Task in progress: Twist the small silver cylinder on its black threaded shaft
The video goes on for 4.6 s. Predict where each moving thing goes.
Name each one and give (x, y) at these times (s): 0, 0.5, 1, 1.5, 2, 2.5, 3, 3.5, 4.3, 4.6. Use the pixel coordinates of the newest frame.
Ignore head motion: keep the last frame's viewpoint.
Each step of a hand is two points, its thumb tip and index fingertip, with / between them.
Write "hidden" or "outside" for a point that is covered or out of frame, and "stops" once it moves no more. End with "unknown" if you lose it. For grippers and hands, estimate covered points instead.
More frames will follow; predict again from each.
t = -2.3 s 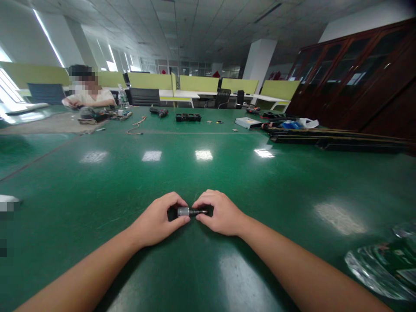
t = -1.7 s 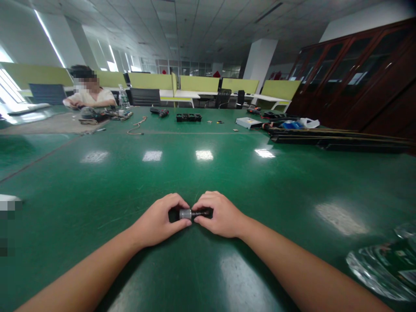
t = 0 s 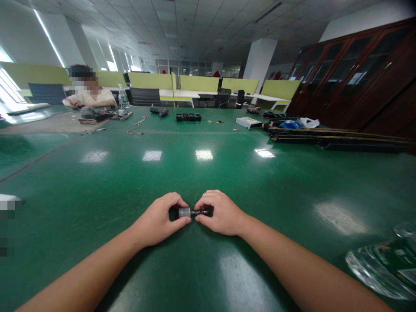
right hand: (197, 218)/(196, 214) (198, 215)/(198, 212) (200, 213)/(200, 210) (205, 207)/(204, 205) (205, 209)/(204, 206) (197, 215)/(191, 204) (196, 215)/(192, 210) (192, 216)/(189, 211) (196, 217)/(195, 214) (197, 216)/(197, 213)

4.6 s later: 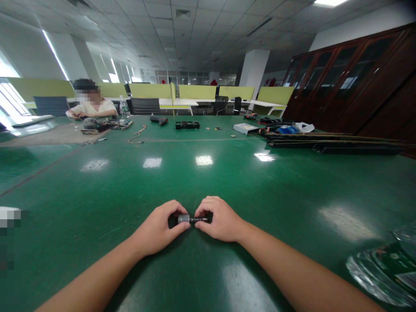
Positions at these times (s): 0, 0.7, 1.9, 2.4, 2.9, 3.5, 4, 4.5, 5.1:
right hand: (198, 224)/(197, 221) (201, 223)/(200, 219) (203, 216)/(201, 213) (197, 225)/(193, 219) (194, 224)/(191, 221) (196, 228)/(193, 222) (197, 227)/(196, 223) (197, 224)/(199, 222) (201, 219)/(201, 217)

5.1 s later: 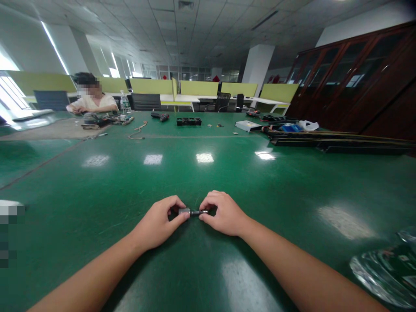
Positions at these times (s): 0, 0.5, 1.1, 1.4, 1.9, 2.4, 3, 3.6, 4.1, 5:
left hand: (188, 214)/(186, 213) (186, 210)/(184, 208) (186, 217)/(187, 211) (186, 220)/(187, 213) (190, 224)/(187, 218) (188, 222)/(191, 215) (189, 221)/(188, 216) (189, 221)/(188, 216) (187, 218)/(187, 214) (185, 211)/(185, 210)
right hand: (202, 216)/(202, 214) (207, 211)/(206, 209) (200, 216)/(192, 209) (199, 220)/(194, 214) (197, 221)/(193, 218) (195, 223)/(193, 219) (197, 223)/(195, 219) (198, 223)/(197, 218) (201, 218)/(199, 215) (208, 208)/(206, 207)

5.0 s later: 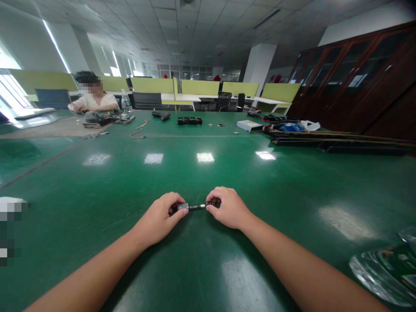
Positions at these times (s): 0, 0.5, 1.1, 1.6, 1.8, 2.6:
left hand: (186, 209)/(186, 208) (187, 211)/(186, 208) (189, 214)/(189, 211) stops
right hand: (208, 207)/(207, 205) (203, 209)/(199, 206) (199, 214)/(192, 205) (198, 217)/(194, 214) (196, 218)/(193, 214) (198, 220)/(196, 216)

